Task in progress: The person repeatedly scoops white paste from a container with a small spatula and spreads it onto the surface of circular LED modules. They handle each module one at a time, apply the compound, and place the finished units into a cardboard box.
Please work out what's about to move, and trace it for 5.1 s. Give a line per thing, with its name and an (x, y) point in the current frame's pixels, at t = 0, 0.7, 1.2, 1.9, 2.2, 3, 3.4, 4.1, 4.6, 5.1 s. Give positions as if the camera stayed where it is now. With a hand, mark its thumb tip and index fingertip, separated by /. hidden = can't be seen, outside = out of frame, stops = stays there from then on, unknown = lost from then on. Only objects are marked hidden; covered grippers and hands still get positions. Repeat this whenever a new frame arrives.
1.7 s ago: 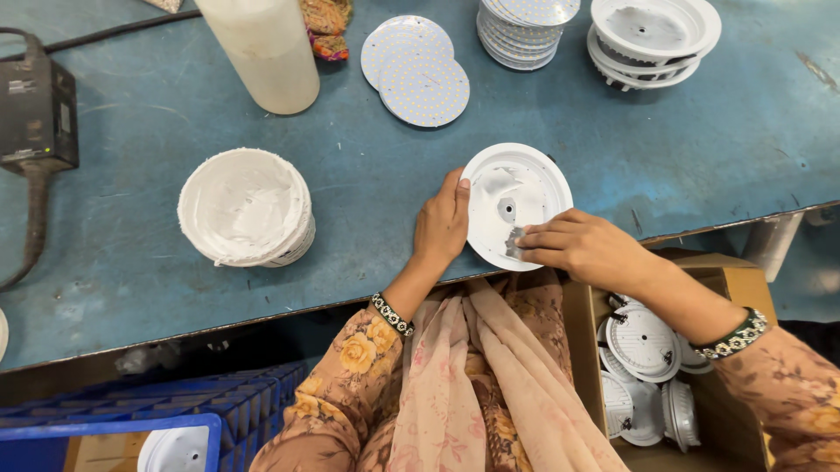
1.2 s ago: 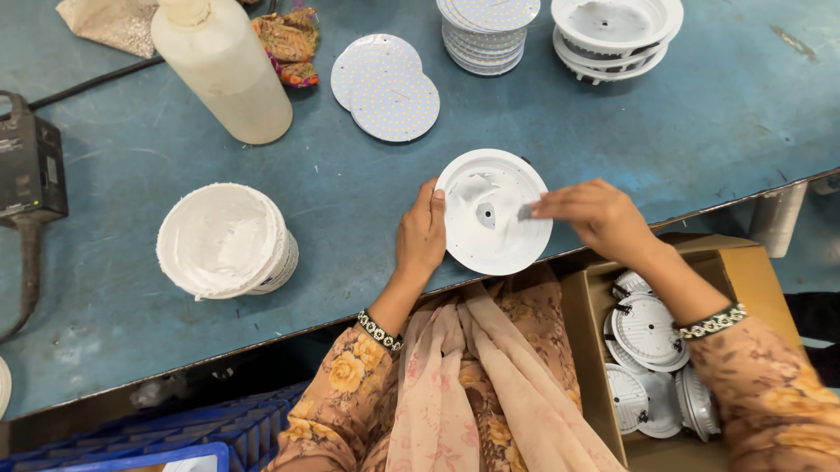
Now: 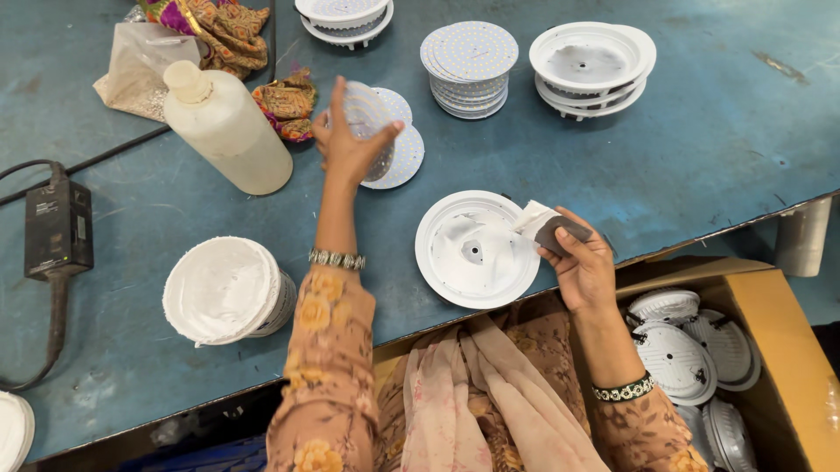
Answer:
small spatula with dark handle: (549, 228) (482, 244) (455, 258) (417, 275) (405, 289) (423, 320) (430, 264) (429, 308) (425, 274) (431, 304)
round LED board: (366, 128) (437, 276) (433, 277) (425, 268) (420, 268) (397, 271) (394, 291) (379, 288) (399, 291) (396, 278)
left hand: (405, 124)/(339, 74) (422, 337)/(432, 205) (425, 327)/(427, 211) (392, 279)/(425, 226) (374, 270)/(426, 229) (338, 265)/(401, 229) (328, 310)/(388, 217) (321, 298)/(385, 217) (340, 280)/(412, 222) (369, 297)/(378, 211)
right hand: (563, 231)/(560, 212) (491, 250)/(488, 229) (460, 264)/(459, 241) (430, 295)/(416, 271) (429, 313)/(409, 294) (445, 349)/(430, 332) (462, 285)/(452, 271) (466, 324)/(440, 309) (464, 290)/(438, 282) (457, 323)/(445, 303)

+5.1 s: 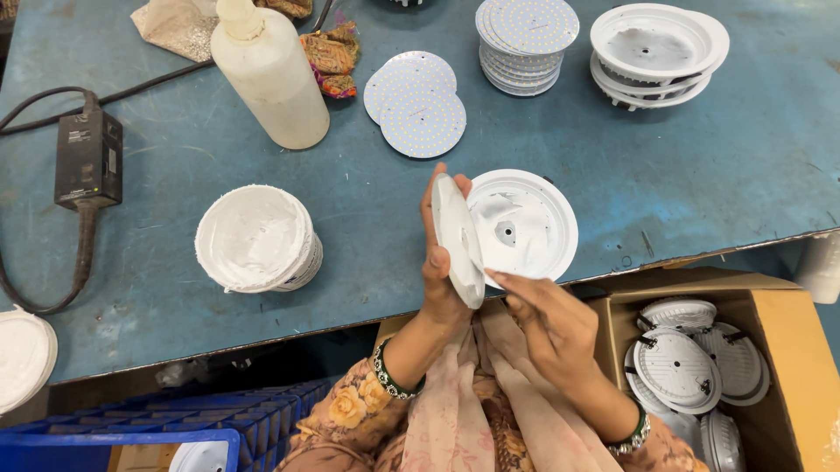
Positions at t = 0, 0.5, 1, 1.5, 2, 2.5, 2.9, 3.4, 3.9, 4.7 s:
small spatula with dark handle: (487, 273) (497, 229) (485, 265) (470, 306) (509, 296) (656, 259) (644, 238) (653, 223) (636, 196) (594, 178)
white round lamp housing: (514, 229) (514, 229) (514, 229) (514, 229) (514, 229) (514, 229) (516, 228) (530, 220) (503, 196) outside
round LED board: (458, 241) (466, 257) (468, 250) (445, 246) (441, 233) (523, 221) (518, 224) (529, 220) (503, 196) outside
left hand: (439, 254)/(441, 171) (420, 257)/(470, 184) (427, 249)/(472, 178) (396, 244)/(445, 175) (397, 231)/(428, 170) (558, 255)/(547, 168) (541, 296)/(524, 244) (496, 222)/(482, 195) (451, 186)/(450, 189) outside
right hand: (512, 295)/(503, 273) (534, 248)/(518, 230) (547, 276)/(525, 249) (497, 316)/(483, 296) (543, 315)/(536, 296) (674, 271)/(675, 263) (667, 243)/(659, 233) (673, 230)/(669, 222) (655, 201)/(650, 193) (615, 175)/(608, 169)

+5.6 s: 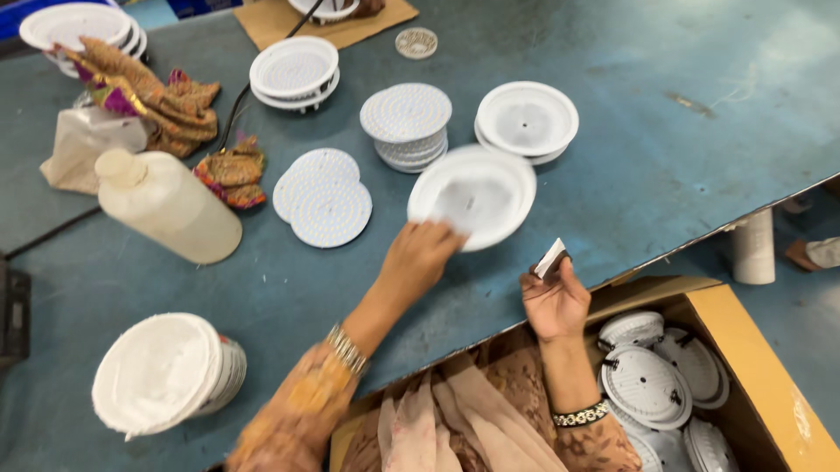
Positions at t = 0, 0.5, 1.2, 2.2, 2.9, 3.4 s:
small spatula with dark handle: (551, 261) (414, 295) (106, 371) (177, 311) (386, 297) (387, 300)
white round lamp housing with grey centre: (471, 198) (350, 343) (299, 354) (299, 354) (361, 324) (356, 327)
left hand: (442, 250)/(461, 238) (351, 385)/(314, 341) (229, 412)/(98, 420) (202, 434)/(65, 460) (336, 287)/(340, 289) (328, 304)/(331, 288)
right hand: (569, 262)/(562, 255) (431, 290)/(421, 278) (122, 371)/(105, 375) (185, 303)/(174, 302) (411, 307)/(397, 292) (410, 328)/(392, 308)

